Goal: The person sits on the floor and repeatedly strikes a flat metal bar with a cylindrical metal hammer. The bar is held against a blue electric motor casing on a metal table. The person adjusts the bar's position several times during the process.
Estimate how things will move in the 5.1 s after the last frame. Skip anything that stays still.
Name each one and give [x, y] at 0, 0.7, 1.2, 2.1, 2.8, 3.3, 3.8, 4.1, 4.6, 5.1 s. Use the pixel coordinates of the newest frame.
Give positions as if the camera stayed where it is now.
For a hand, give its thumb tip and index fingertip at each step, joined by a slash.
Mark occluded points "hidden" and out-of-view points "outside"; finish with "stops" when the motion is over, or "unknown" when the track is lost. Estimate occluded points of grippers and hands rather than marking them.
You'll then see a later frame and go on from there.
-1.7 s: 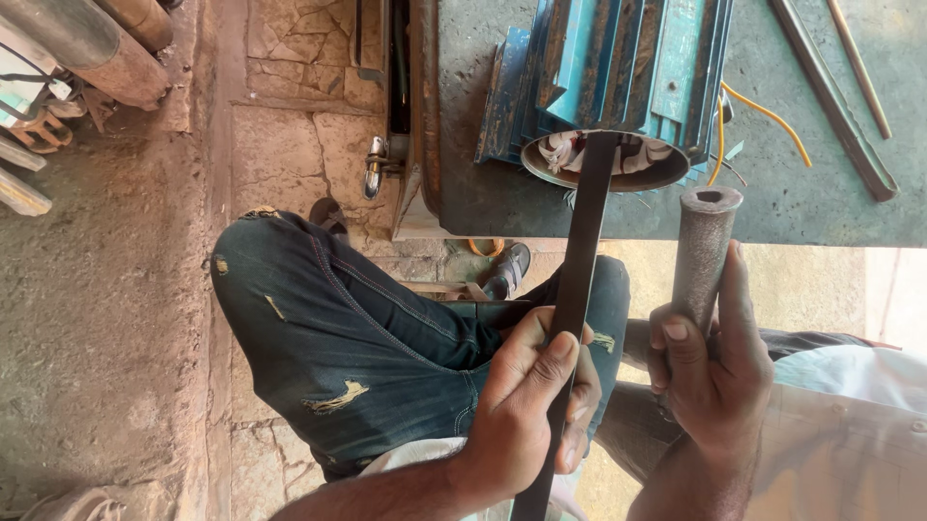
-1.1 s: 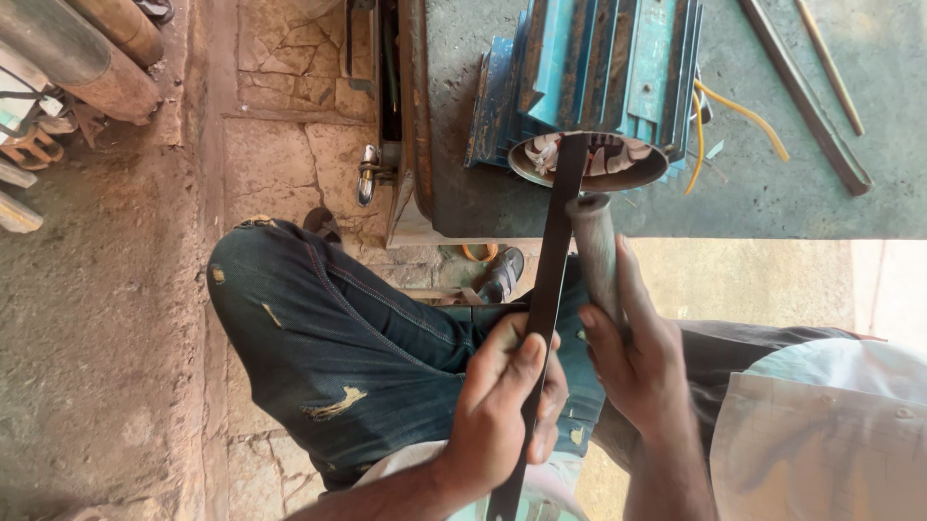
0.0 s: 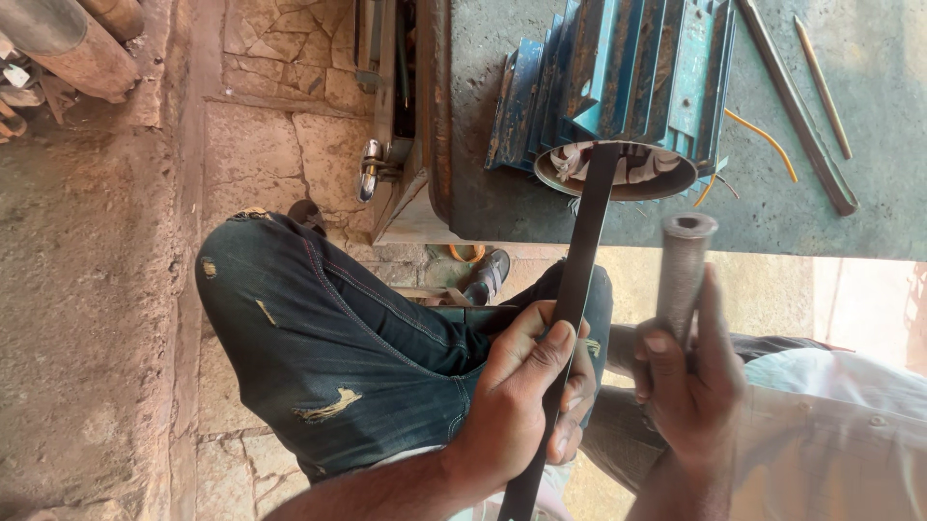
flat black metal bar: [565, 331] [572, 328] [578, 331] [572, 332] [579, 335] [581, 337] [581, 336] [577, 330] [581, 334] [585, 332]
cylindrical metal hammer: [676, 300] [736, 282] [689, 297] [633, 281] [757, 302] [652, 299] [789, 318] [635, 281] [701, 298] [657, 288]
left hand: [563, 324]/[585, 340] [567, 328]/[590, 344] [571, 330]/[596, 344] [563, 353]/[586, 365] [573, 340]/[597, 354] [577, 336]/[603, 346] [580, 330]/[602, 346] [573, 331]/[596, 350] [580, 328]/[602, 346] [582, 332]/[605, 347]
right hand: [664, 335]/[715, 273] [671, 316]/[729, 251] [643, 321]/[688, 252] [630, 319]/[676, 256] [684, 328]/[750, 263] [641, 336]/[679, 274] [712, 340]/[815, 274] [631, 330]/[664, 260] [681, 331]/[735, 270] [652, 333]/[693, 266]

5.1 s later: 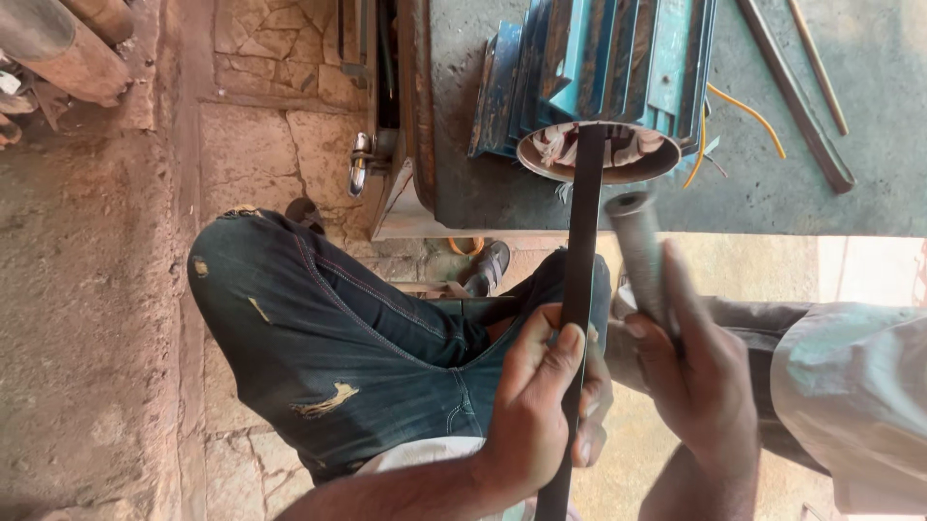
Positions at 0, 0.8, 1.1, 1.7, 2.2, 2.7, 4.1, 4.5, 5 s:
cylindrical metal hammer: [646, 278] [648, 278] [734, 283] [728, 274] [644, 287] [695, 286] [692, 275] [695, 266] [620, 267]
right hand: [642, 322]/[681, 254] [643, 322]/[679, 253] [708, 325]/[771, 259] [693, 313]/[753, 245] [638, 328]/[673, 259] [680, 326]/[728, 257] [649, 307]/[694, 240] [645, 296]/[700, 226] [622, 306]/[660, 239]

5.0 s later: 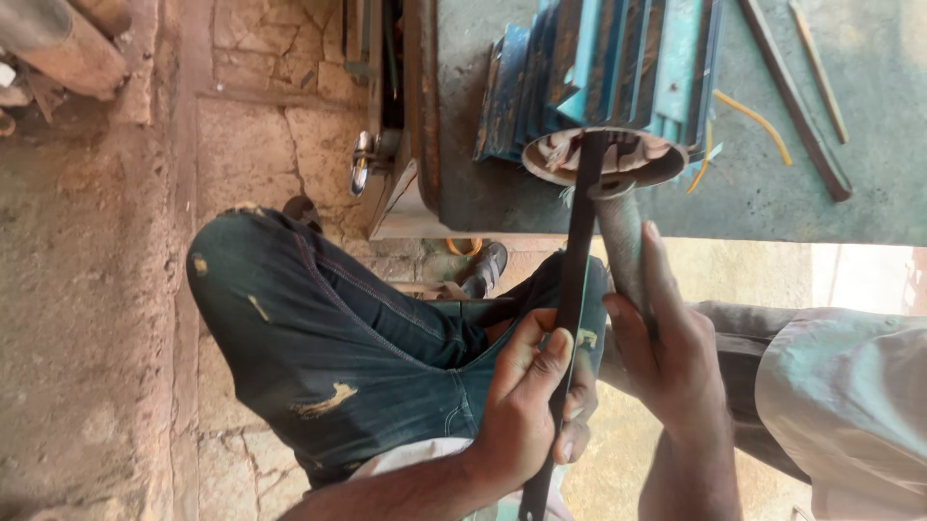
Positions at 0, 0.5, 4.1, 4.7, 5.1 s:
flat black metal bar: [566, 327] [580, 325] [718, 213] [547, 318] [571, 310]
cylindrical metal hammer: [626, 265] [671, 279] [809, 177] [607, 251] [655, 228]
left hand: [559, 332]/[584, 343] [576, 344]/[595, 348] unknown
right hand: [627, 304]/[668, 237] [654, 314]/[701, 251] [700, 190]/[749, 155] [560, 278]/[573, 244] [609, 261]/[622, 217]

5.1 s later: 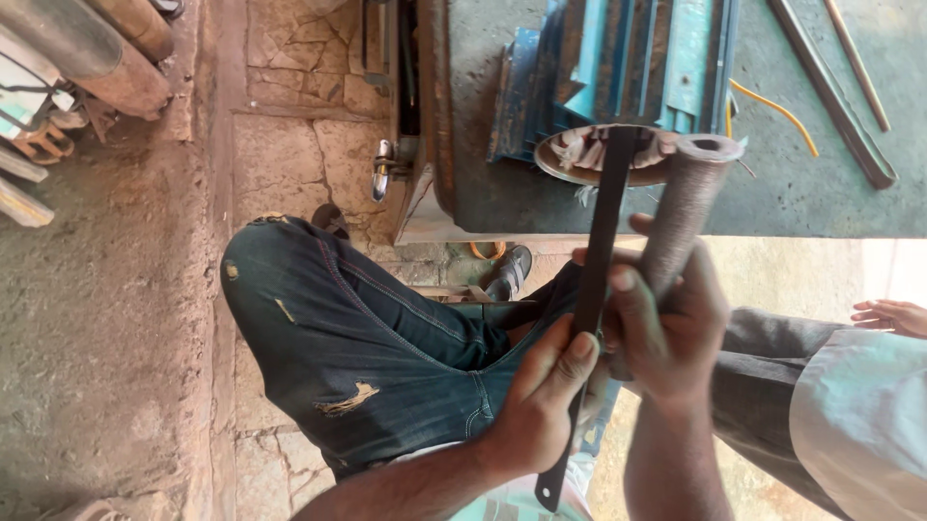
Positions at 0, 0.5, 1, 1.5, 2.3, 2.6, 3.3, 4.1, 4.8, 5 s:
cylindrical metal hammer: [672, 236] [727, 259] [734, 265] [641, 263] [710, 280] [643, 272] [690, 279] [704, 286] [712, 271] [685, 261]
blue electric motor casing: [624, 80] [624, 80] [624, 80] [624, 80] [624, 80] [624, 80] [624, 80] [624, 80] [639, 73] [642, 72]
left hand: [584, 334]/[610, 353] [585, 337]/[598, 368] [585, 343]/[599, 373] [572, 334]/[594, 379] [563, 347]/[580, 383] [561, 347]/[582, 374] [577, 333]/[584, 377] [594, 330]/[602, 366] [594, 328]/[602, 368] [600, 333]/[607, 373]
right hand: [625, 269]/[638, 225] [685, 292]/[722, 247] [693, 298]/[741, 250] [629, 299]/[666, 229] [665, 300]/[722, 238] [631, 312]/[674, 247] [665, 310]/[721, 242] [678, 319]/[739, 252] [692, 312]/[747, 246] [691, 301]/[710, 266]

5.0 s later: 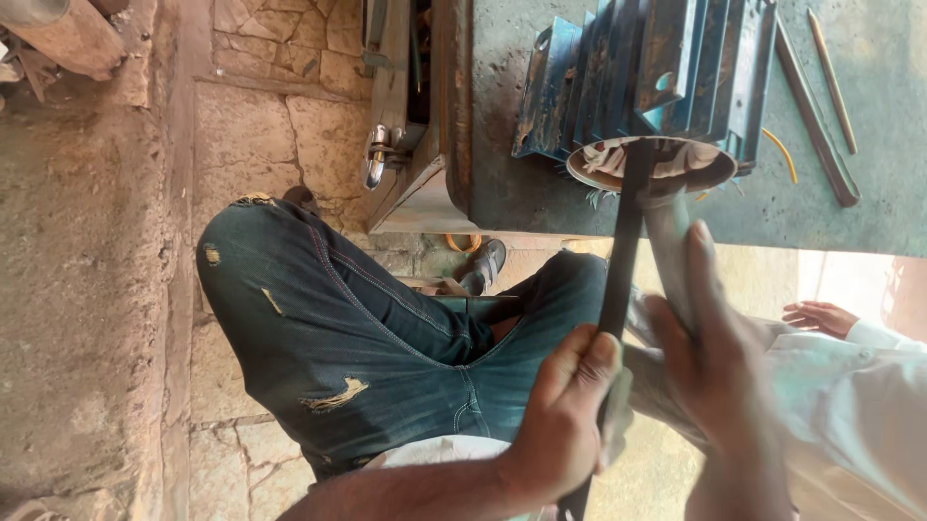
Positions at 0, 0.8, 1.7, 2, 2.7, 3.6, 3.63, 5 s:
flat black metal bar: [610, 331] [604, 332] [596, 333] [591, 334] [599, 329] [607, 324] [606, 326] [621, 330]
cylindrical metal hammer: [678, 271] [780, 286] [667, 290] [693, 294] [657, 280] [673, 271] [672, 275] [681, 278]
left hand: [610, 339]/[614, 379] [598, 353]/[604, 384] [588, 356]/[601, 378] [583, 359]/[593, 386] [597, 334]/[612, 361] [606, 337]/[617, 367] [606, 338]/[617, 368] [619, 339]/[633, 370]
right hand: [681, 309]/[701, 276] [695, 314]/[738, 251] [652, 322]/[691, 258] [671, 314]/[717, 252] [647, 320]/[691, 253] [662, 319]/[704, 255] [665, 324]/[705, 259] [666, 314]/[709, 241]

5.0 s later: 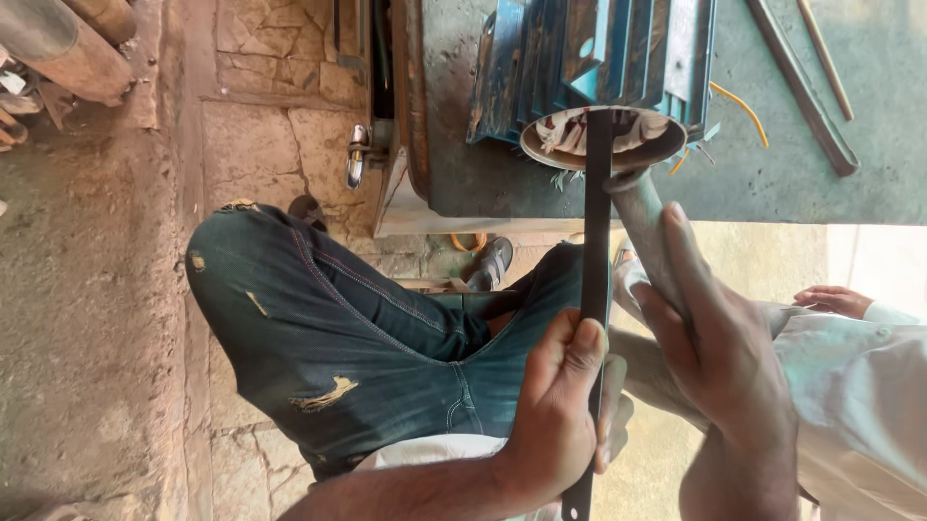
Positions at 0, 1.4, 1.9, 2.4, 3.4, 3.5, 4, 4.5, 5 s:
cylindrical metal hammer: [658, 256] [649, 253] [651, 255] [700, 263] [831, 257] [783, 250] [666, 259] [672, 261] [700, 259]
left hand: [592, 322]/[608, 354] [576, 320]/[588, 353] [576, 332]/[592, 361] [586, 320]/[597, 354] [585, 322]/[595, 356] [586, 323]/[597, 357] [582, 318]/[602, 352] [588, 323]/[607, 355] [592, 323]/[610, 355]
right hand: [645, 295]/[683, 216] [642, 301]/[675, 224] [635, 297]/[677, 221] [679, 302]/[736, 228] [764, 295]/[886, 232] [724, 287]/[803, 228] [648, 283]/[686, 208] [651, 276]/[692, 196] [680, 293]/[730, 219]

